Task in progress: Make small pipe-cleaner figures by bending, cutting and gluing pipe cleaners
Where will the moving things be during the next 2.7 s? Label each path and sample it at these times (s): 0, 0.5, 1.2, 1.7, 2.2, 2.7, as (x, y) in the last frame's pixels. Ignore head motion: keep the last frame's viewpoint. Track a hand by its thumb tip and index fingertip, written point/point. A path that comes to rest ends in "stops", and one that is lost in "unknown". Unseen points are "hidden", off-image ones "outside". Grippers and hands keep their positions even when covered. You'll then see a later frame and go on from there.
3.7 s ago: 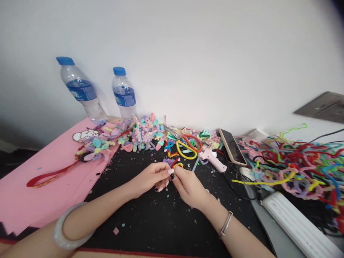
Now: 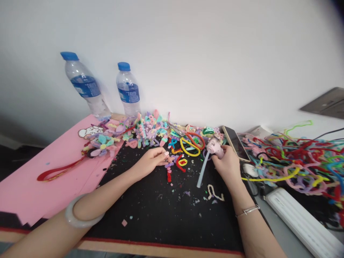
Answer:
pink hot glue gun: (215, 148) (210, 160) (194, 168) (193, 168) (200, 165) (194, 168)
right hand: (215, 155)/(221, 146) (204, 167)/(202, 167) (191, 175)/(195, 181) (191, 176)/(197, 184) (198, 173)/(200, 179) (191, 176)/(196, 182)

